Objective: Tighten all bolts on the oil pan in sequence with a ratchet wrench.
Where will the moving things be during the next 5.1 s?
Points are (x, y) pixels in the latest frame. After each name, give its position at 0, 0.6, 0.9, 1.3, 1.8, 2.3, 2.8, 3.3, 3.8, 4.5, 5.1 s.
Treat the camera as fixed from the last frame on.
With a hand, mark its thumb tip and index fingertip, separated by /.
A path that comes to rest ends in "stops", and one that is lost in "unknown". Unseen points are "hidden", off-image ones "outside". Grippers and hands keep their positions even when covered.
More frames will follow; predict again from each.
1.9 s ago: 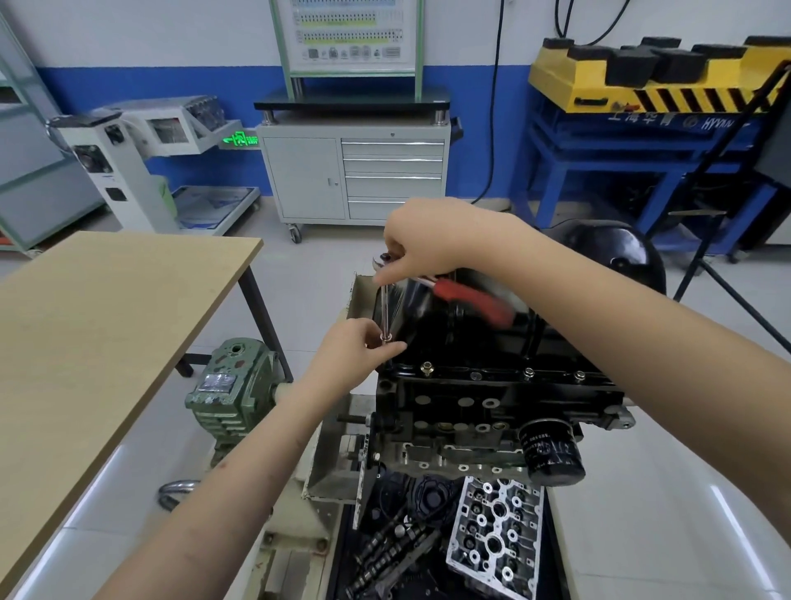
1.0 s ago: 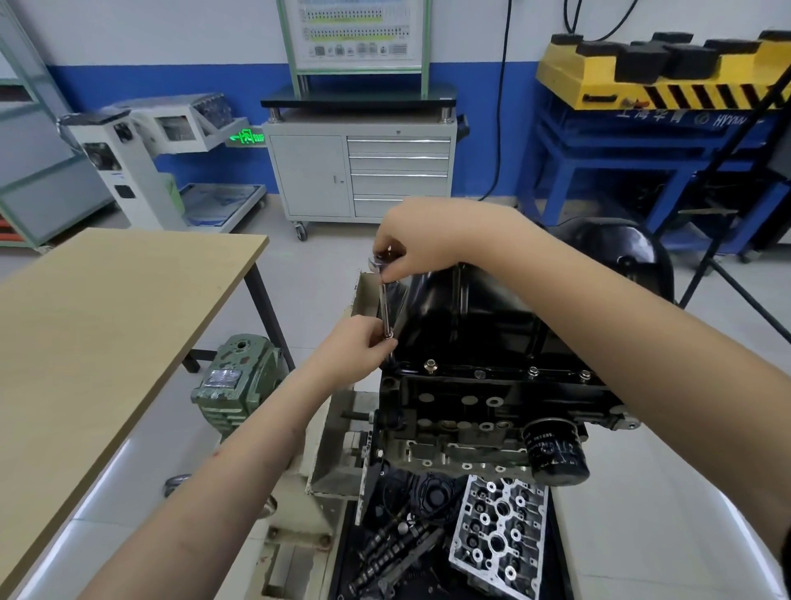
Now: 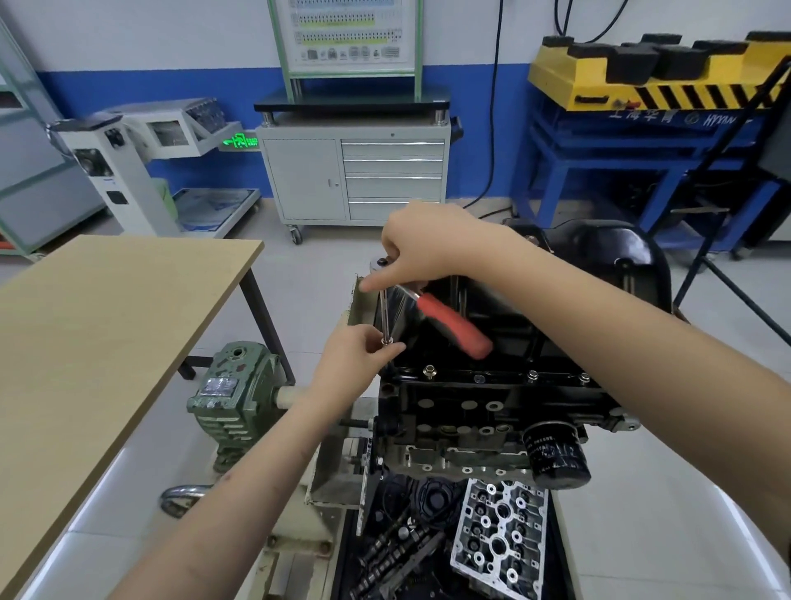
red-handled ratchet wrench with extension and socket: (420, 301) (418, 299) (382, 289) (379, 301) (414, 311) (434, 296) (385, 298) stops
left hand: (402, 338)/(384, 351) (398, 334)/(382, 345) (393, 339)/(382, 347) (397, 343)/(377, 354) (402, 344)/(377, 358) (402, 346)/(387, 352) (399, 348)/(382, 357) (393, 346)/(389, 350) (397, 340)/(386, 355) (394, 350)/(373, 365) (396, 342)/(384, 354)
right hand: (358, 280)/(410, 261) (360, 280)/(410, 261) (379, 278)/(378, 270) (367, 281)/(388, 265) (361, 285)/(407, 266) (366, 279)/(410, 260) (370, 280)/(389, 261) (378, 282)/(375, 268) stops

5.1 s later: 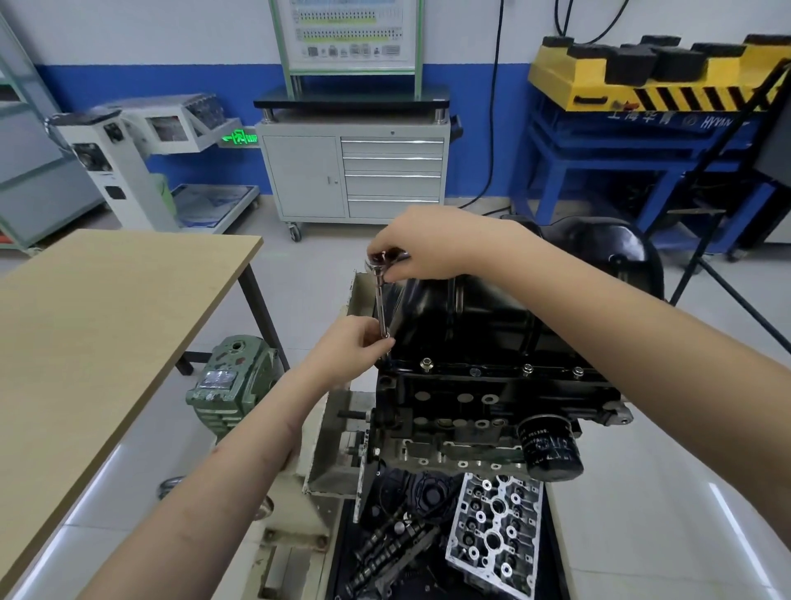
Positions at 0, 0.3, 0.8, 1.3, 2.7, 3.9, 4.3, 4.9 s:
red-handled ratchet wrench with extension and socket: (381, 288) (384, 295) (377, 292) (381, 297) (389, 274) (386, 302) (416, 256) (435, 296)
left hand: (394, 335)/(381, 347) (401, 336)/(380, 352) (392, 331)/(379, 345) (398, 335)/(387, 353) (399, 334)/(378, 354) (399, 334)/(373, 355) (432, 307)/(398, 330) (445, 331)/(435, 344)
right hand: (375, 268)/(374, 256) (370, 275)/(419, 259) (369, 273)/(385, 264) (366, 272)/(407, 258) (348, 277)/(399, 272) (354, 263)/(393, 256) (377, 214)/(420, 207) (404, 263)/(442, 250)

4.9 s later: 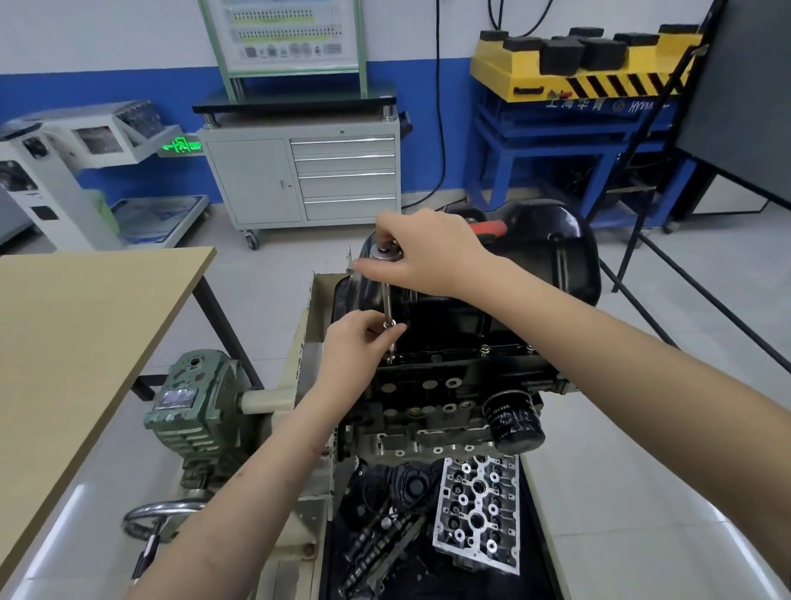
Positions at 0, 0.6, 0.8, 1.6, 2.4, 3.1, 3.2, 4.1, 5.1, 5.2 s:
red-handled ratchet wrench with extension and socket: (387, 288) (380, 284) (380, 285) (385, 283) (385, 277) (430, 274) (419, 284) (381, 276) (421, 277) (379, 280)
left hand: (402, 321)/(393, 335) (395, 318)/(385, 327) (396, 322)/(386, 330) (396, 323)/(385, 331) (397, 328)/(390, 347) (399, 323)/(383, 328) (397, 323)/(381, 332) (392, 324)/(380, 346) (394, 322)/(382, 328) (392, 321)/(382, 330)
right hand: (351, 258)/(388, 242) (342, 253)/(377, 239) (345, 252)/(379, 238) (369, 262)/(412, 255) (388, 268)/(373, 248) (370, 269)/(411, 251) (368, 268)/(416, 255) (379, 263)/(377, 249) (363, 264)/(404, 244) (369, 264)/(384, 248)

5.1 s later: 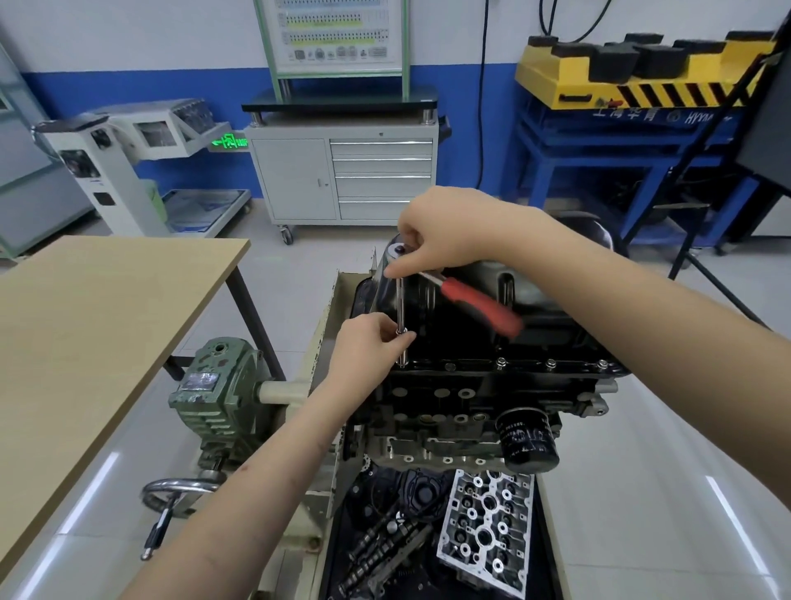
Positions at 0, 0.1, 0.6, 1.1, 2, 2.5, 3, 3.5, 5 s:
red-handled ratchet wrench with extension and socket: (440, 283) (397, 283) (435, 284) (394, 289) (399, 283) (448, 278) (435, 289) (447, 271) (398, 288)
left hand: (410, 327)/(398, 332) (408, 326)/(397, 333) (411, 326)/(398, 332) (414, 330)/(402, 342) (408, 330)/(397, 348) (409, 322)/(394, 335) (415, 327)/(398, 336) (412, 329)/(399, 332) (409, 327)/(394, 343)
right hand: (381, 267)/(424, 249) (387, 267)/(404, 252) (377, 270)/(420, 255) (375, 274)/(403, 252) (390, 265)/(402, 251) (384, 271)/(417, 255) (380, 271)/(431, 250) (381, 266)/(416, 244) (384, 263)/(411, 253)

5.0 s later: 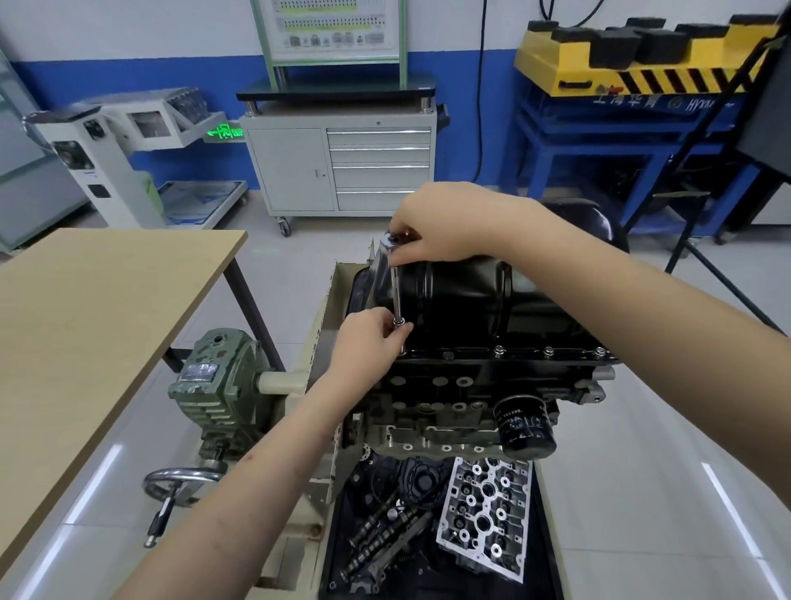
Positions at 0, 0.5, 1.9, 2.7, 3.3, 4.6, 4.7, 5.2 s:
red-handled ratchet wrench with extension and socket: (395, 276) (398, 274) (398, 275) (395, 277) (397, 279) (394, 274) (445, 263) (394, 274)
right hand: (381, 250)/(408, 240) (383, 251)/(423, 241) (386, 259)/(395, 242) (383, 260)/(395, 245) (383, 259)/(402, 238) (384, 257)/(385, 239) (381, 260)/(408, 239) (387, 254)/(391, 236)

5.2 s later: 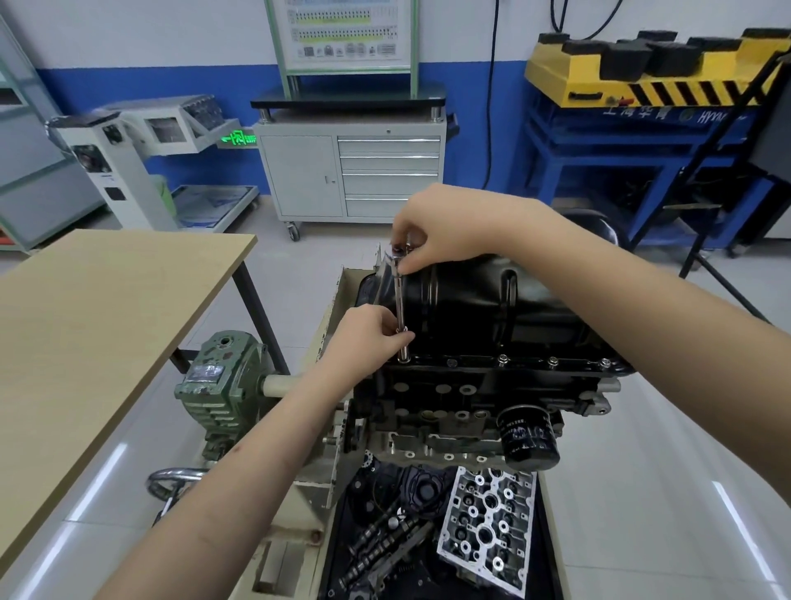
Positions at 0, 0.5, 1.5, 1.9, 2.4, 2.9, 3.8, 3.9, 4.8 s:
red-handled ratchet wrench with extension and socket: (399, 281) (391, 284) (400, 285) (432, 288) (444, 279) (399, 285) stops
left hand: (412, 326)/(398, 333) (407, 328)/(394, 337) (410, 326)/(393, 338) (414, 325)/(393, 336) (415, 327)/(387, 348) (410, 329)/(391, 348) (416, 328)/(398, 338) (415, 326)/(399, 339) (410, 326)/(390, 342)
right hand: (392, 261)/(397, 243) (383, 263)/(376, 251) (384, 261)/(408, 250) (387, 265)/(432, 260) (384, 266)/(428, 253) (386, 264)/(399, 248) (379, 259)/(424, 253) (392, 264)/(413, 254) (387, 264)/(411, 254)

